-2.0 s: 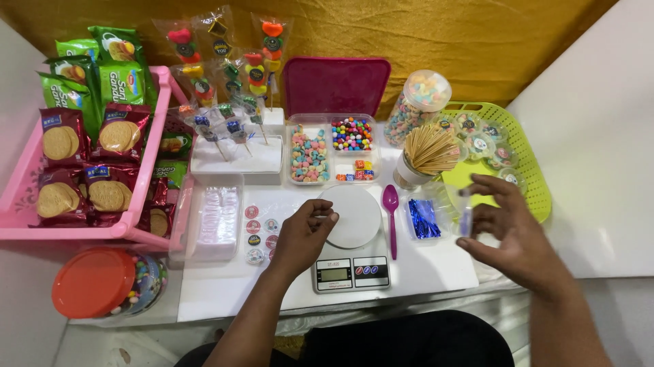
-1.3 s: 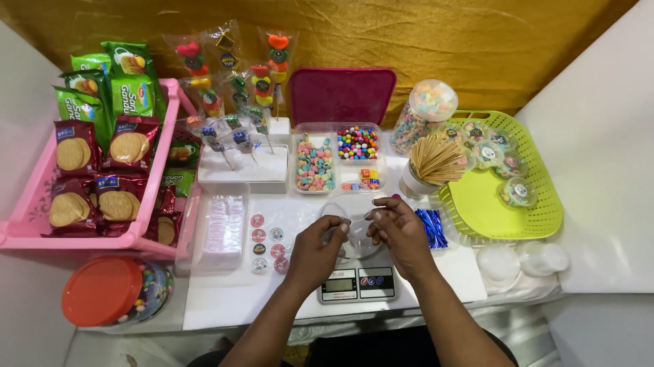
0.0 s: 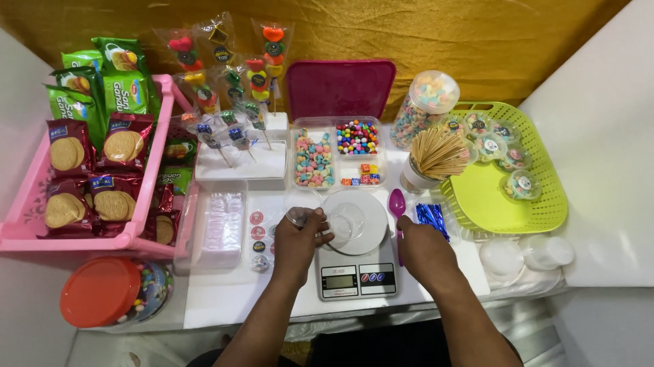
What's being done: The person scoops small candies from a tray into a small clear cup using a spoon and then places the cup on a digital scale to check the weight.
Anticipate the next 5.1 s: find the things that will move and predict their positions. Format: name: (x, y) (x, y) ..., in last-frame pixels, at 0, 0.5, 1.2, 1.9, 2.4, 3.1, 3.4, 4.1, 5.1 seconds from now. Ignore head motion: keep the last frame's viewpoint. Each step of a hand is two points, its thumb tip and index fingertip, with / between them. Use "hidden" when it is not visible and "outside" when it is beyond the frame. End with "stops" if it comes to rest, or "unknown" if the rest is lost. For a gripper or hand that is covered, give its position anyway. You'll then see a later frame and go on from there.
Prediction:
purple plastic spoon: (399, 219) (395, 209) (410, 194) (382, 170) (335, 161) (329, 162) (325, 130) (333, 127) (333, 128)
right hand: (406, 241)/(401, 231) (401, 236)/(399, 228) (415, 230)/(414, 212) (406, 179)/(417, 172) (358, 158)/(351, 156) (344, 163)/(343, 159) (339, 130)/(338, 124) (344, 131)/(338, 123) (349, 128)/(345, 127)

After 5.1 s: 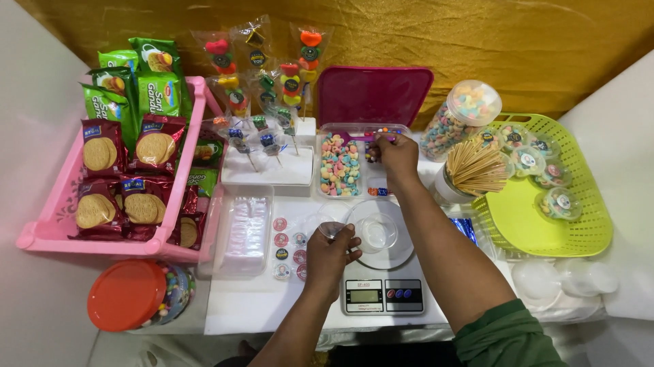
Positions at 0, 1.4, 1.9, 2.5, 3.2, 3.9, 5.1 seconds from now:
purple plastic spoon: (365, 138) (368, 140) (361, 140) (367, 138) (373, 138) (395, 171) (410, 238)
spoonful of pastel candies: hidden hidden hidden (339, 136) (343, 136) (356, 169) (370, 237)
right hand: (378, 137)/(373, 135) (382, 139)/(379, 137) (372, 140)/(368, 137) (384, 139)/(381, 135) (393, 140)/(391, 136) (418, 172)/(416, 168) (432, 241)/(426, 235)

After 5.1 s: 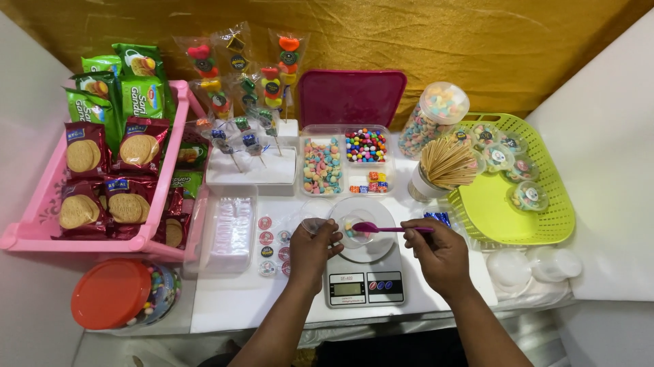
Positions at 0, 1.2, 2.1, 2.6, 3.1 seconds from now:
purple plastic spoon: (388, 229) (344, 169) (342, 160) (348, 139) (342, 142)
right hand: (409, 232)/(403, 226) (352, 174)/(345, 169) (350, 164)/(344, 159) (359, 139)/(351, 135) (357, 142)/(349, 137)

